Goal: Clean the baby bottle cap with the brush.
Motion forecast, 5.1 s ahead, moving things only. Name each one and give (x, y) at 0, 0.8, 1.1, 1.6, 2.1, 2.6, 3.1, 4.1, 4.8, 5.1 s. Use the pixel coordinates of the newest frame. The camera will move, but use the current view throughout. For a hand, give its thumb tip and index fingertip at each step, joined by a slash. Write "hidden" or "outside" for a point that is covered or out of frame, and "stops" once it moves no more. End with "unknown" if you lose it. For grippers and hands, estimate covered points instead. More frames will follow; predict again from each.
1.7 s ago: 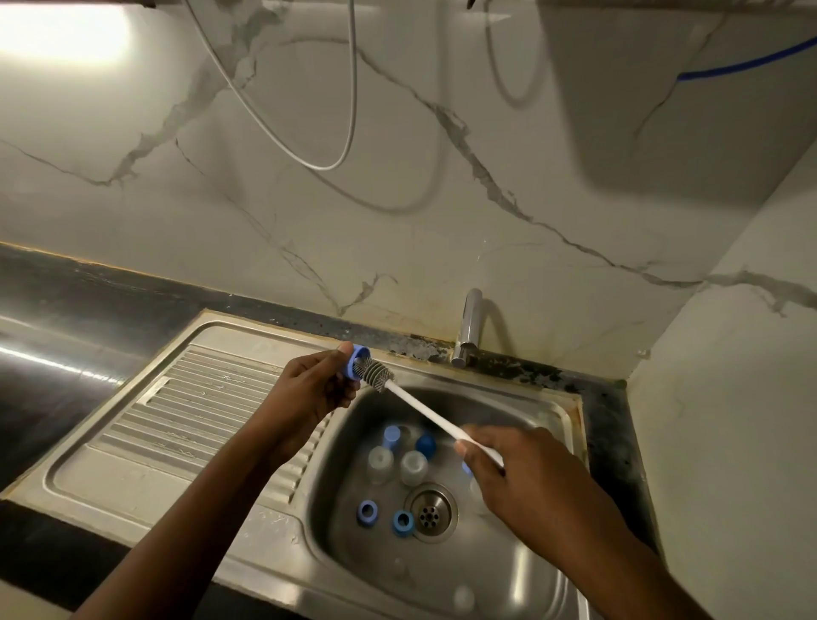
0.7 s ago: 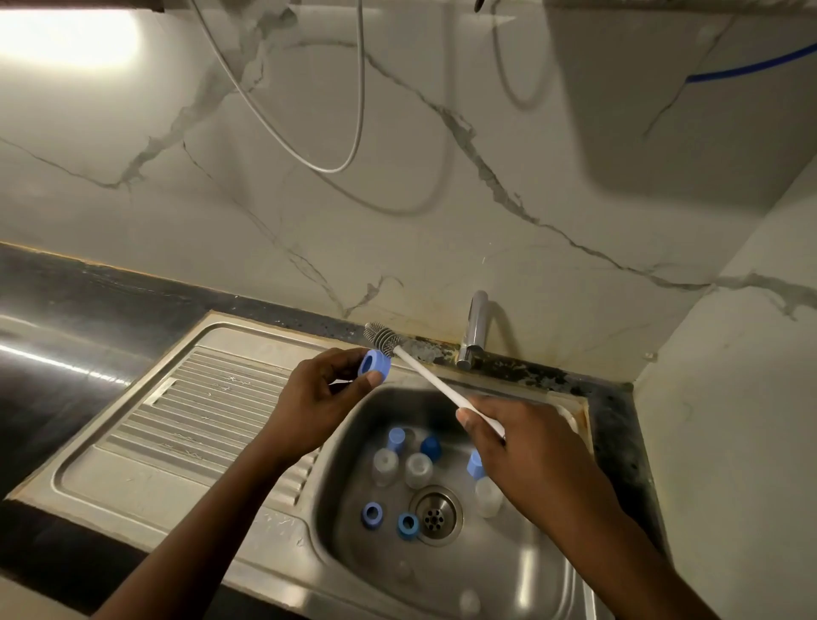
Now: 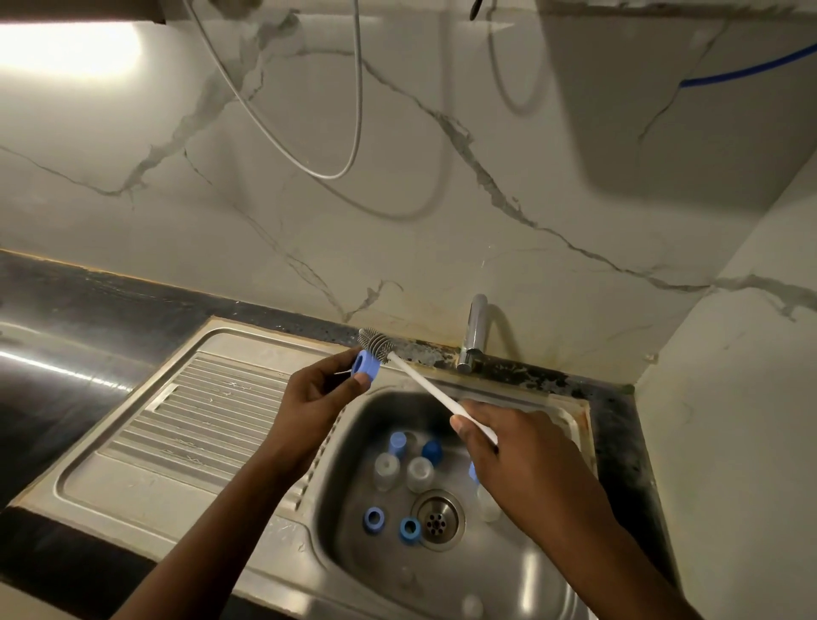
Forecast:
white bottle brush with grey bristles: (443, 398) (430, 401) (429, 402) (429, 402) (441, 402) (439, 395) (429, 406) (430, 409) (416, 419) (428, 405)
light blue bottle screw ring: (366, 366) (354, 363) (363, 365) (358, 360) (358, 350) (369, 355) (355, 356) (345, 356) (339, 364) (346, 358)
left hand: (365, 377)/(366, 353) (333, 356)/(356, 363) (354, 360)/(365, 366) (347, 363)/(359, 361) (343, 355)/(353, 353) (352, 362)/(363, 359) (351, 356)/(363, 354) (335, 355)/(361, 346) (330, 350)/(359, 351) (337, 350)/(369, 353)
right hand: (459, 410)/(456, 405) (443, 416)/(438, 404) (444, 416)/(440, 401) (443, 417)/(438, 400) (456, 419)/(453, 396) (452, 410)/(449, 399) (442, 421)/(439, 402) (445, 421)/(439, 400) (432, 433)/(424, 408) (447, 417)/(439, 395)

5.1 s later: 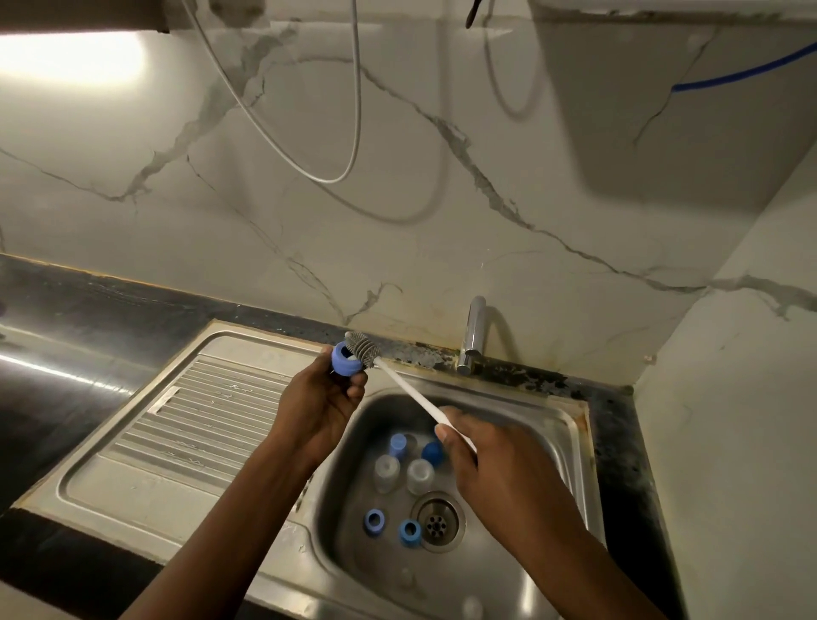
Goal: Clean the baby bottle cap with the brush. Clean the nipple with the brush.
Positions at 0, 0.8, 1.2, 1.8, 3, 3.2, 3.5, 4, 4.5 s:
white bottle brush with grey bristles: (426, 405) (421, 408) (435, 407) (442, 409) (507, 447) (530, 475) (547, 514) (545, 532) (558, 543)
light blue bottle screw ring: (346, 359) (359, 369) (350, 364) (355, 370) (399, 403) (438, 444) (464, 485) (482, 537) (489, 552)
clear bottle nipple: (472, 607) (472, 607) (472, 607) (472, 607) (472, 607) (472, 607) (472, 607) (472, 607) (467, 570)
left hand: (337, 352)/(369, 354) (345, 356)/(375, 359) (340, 355)/(368, 356) (344, 361)/(369, 361) (391, 387)/(405, 393) (429, 436)/(436, 429) (462, 483)/(466, 479) (482, 554)/(477, 532) (481, 576)/(481, 555)
right hand: (445, 416)/(438, 395) (434, 417)/(427, 391) (450, 418)/(443, 394) (461, 421)/(453, 396) (522, 468)/(510, 442) (542, 498)/(530, 465) (556, 534)/(552, 508) (555, 548)/(550, 525) (567, 553)/(561, 538)

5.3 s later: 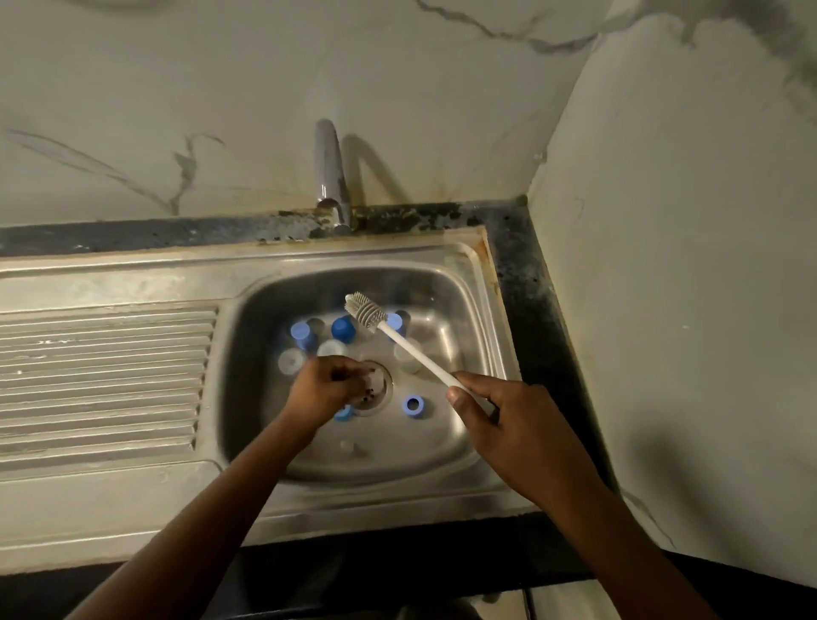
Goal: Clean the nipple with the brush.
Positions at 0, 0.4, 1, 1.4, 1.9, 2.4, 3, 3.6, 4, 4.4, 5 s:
white bottle brush with grey bristles: (444, 375) (348, 336) (304, 312) (297, 350) (312, 298) (287, 358) (302, 308) (293, 336) (324, 319) (337, 287) (276, 303)
clear bottle nipple: (373, 381) (205, 304) (137, 274) (140, 254) (152, 270) (120, 243) (133, 283) (133, 293) (141, 299) (130, 311) (152, 288)
left hand: (363, 385)/(368, 376) (188, 303)/(211, 312) (119, 252)/(163, 269) (119, 244)/(172, 242) (136, 247)/(175, 261) (87, 221)/(144, 226) (114, 258)/(152, 267) (115, 279)/(148, 280) (132, 283)/(173, 279) (106, 256)/(143, 249) (143, 283)/(164, 273)
right hand: (454, 389)/(446, 365) (361, 347)/(355, 325) (312, 321)/(296, 271) (297, 333)/(273, 362) (350, 372)/(316, 309) (278, 344)/(250, 376) (328, 355)/(295, 304) (296, 352)/(280, 321) (379, 354)/(327, 297) (351, 303)/(345, 264) (291, 318)/(280, 284)

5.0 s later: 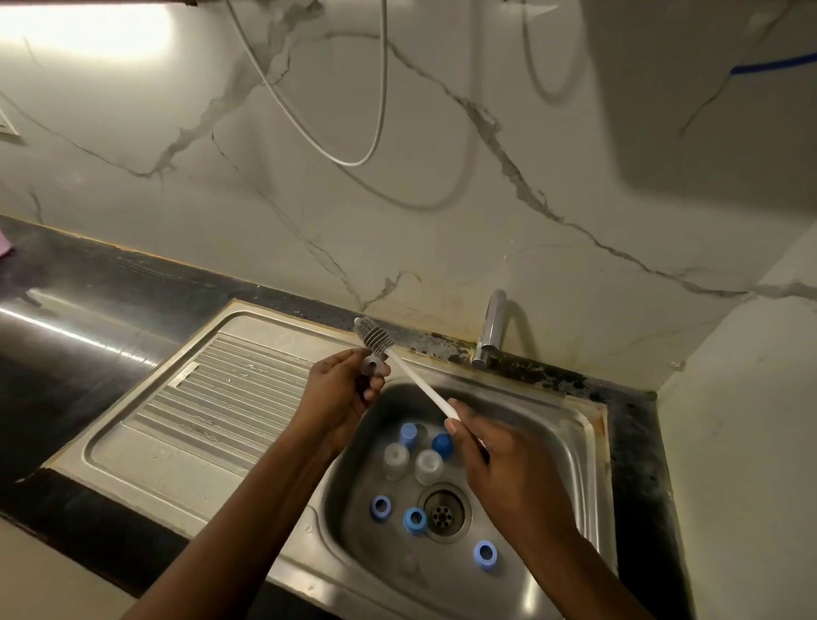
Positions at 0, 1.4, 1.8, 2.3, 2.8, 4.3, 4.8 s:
white bottle brush with grey bristles: (446, 407) (449, 409) (455, 414) (451, 405) (463, 414) (455, 415) (459, 423)
clear bottle nipple: (371, 366) (371, 366) (364, 355) (401, 371) (375, 355) (386, 366) (378, 356)
left hand: (363, 360)/(378, 358) (361, 350)/(376, 358) (358, 341)/(373, 349) (388, 365)/(402, 368) (372, 349)/(384, 347) (376, 360)/(386, 360) (368, 356)/(379, 353)
right hand: (455, 421)/(449, 394) (456, 414)/(450, 389) (461, 422)/(455, 394) (458, 409)/(454, 386) (473, 430)/(467, 399) (463, 431)/(459, 402) (468, 439)/(463, 407)

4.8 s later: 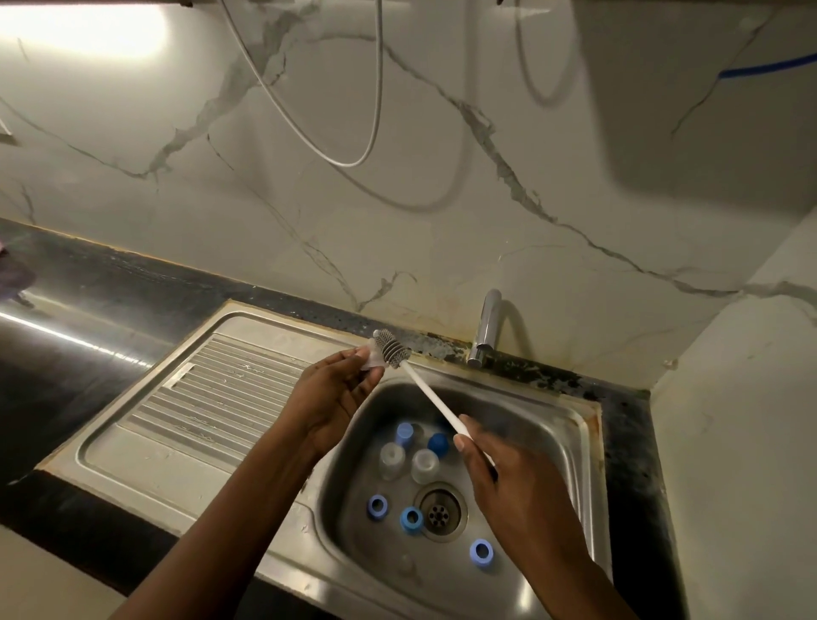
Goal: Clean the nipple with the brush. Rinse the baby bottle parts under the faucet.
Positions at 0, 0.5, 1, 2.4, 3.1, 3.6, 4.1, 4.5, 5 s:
white bottle brush with grey bristles: (454, 421) (450, 421) (466, 422) (588, 535) (637, 563) (649, 569) stops
clear bottle nipple: (374, 355) (378, 373) (391, 394) (464, 548) (470, 569) (475, 583) stops
left hand: (364, 355)/(375, 352) (373, 362)/(382, 363) (389, 387)/(395, 386) (470, 562)/(472, 548) (470, 588)/(476, 566) (450, 511)/(455, 507) (429, 472)/(427, 473) (398, 446)/(396, 447) (405, 430)/(403, 433)
right hand: (463, 436)/(458, 406) (459, 437)/(456, 408) (479, 443)/(473, 414) (594, 567)/(590, 555) (633, 585)/(639, 575) (641, 588)/(658, 568) (640, 578)/(650, 546) (537, 474)/(537, 451) (481, 462)/(481, 456)

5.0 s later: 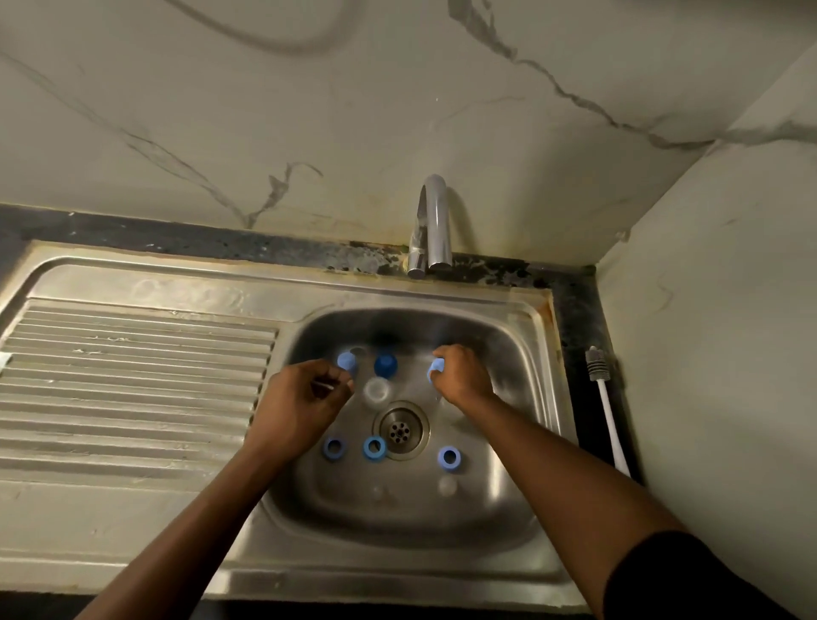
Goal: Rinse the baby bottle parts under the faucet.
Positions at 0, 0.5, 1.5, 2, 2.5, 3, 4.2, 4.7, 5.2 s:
light blue bottle cover cap: (346, 363) (346, 363) (421, 328) (424, 321) (421, 287) (434, 290) (457, 282) (440, 292) (444, 287)
left hand: (352, 382)/(350, 388) (321, 383)/(323, 385) (412, 302)/(439, 262) (390, 315)/(403, 261) (411, 286)/(430, 288) (413, 270)/(433, 278) (435, 276)/(445, 284) (425, 305)/(443, 279) (414, 343)/(449, 286)
right hand: (438, 377)/(436, 371) (370, 351)/(372, 334) (421, 330)/(425, 320) (427, 316)/(435, 292) (428, 274)/(423, 281) (439, 271)/(438, 268) (467, 267)/(452, 263) (451, 278)/(432, 279) (456, 275)/(440, 272)

